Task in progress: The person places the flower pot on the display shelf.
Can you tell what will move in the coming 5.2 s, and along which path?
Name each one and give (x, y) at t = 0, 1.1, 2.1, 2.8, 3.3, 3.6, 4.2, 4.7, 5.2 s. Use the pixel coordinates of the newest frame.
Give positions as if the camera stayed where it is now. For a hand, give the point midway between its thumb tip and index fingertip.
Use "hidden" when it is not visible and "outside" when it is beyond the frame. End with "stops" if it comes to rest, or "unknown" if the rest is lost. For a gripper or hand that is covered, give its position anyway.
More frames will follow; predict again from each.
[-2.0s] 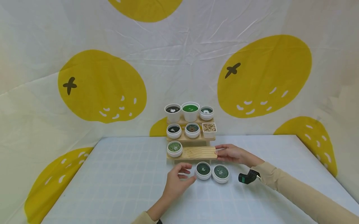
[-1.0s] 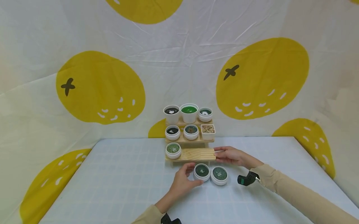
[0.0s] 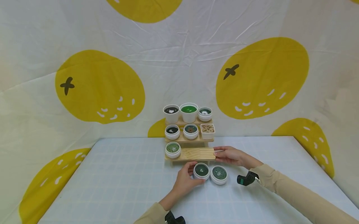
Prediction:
round white pot with dark green filling: (201, 171) (201, 173) (195, 161) (194, 156) (194, 153) (194, 152) (194, 152) stops
left hand: (201, 173) (202, 176) (195, 163) (194, 158) (191, 157) (191, 157) (193, 157) (191, 155) (190, 159)

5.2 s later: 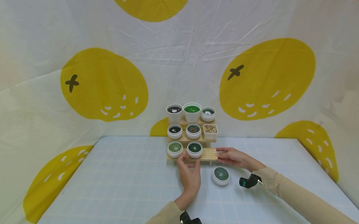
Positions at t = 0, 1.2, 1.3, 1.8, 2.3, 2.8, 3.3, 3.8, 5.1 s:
round white pot with gray-green filling: (221, 175) (221, 175) (221, 175) (221, 176) (221, 175) (221, 175) (220, 175) (215, 174) (212, 159)
left hand: (192, 159) (215, 180) (216, 179) (220, 178) (222, 177) (223, 178) (222, 178) (218, 177) (213, 161)

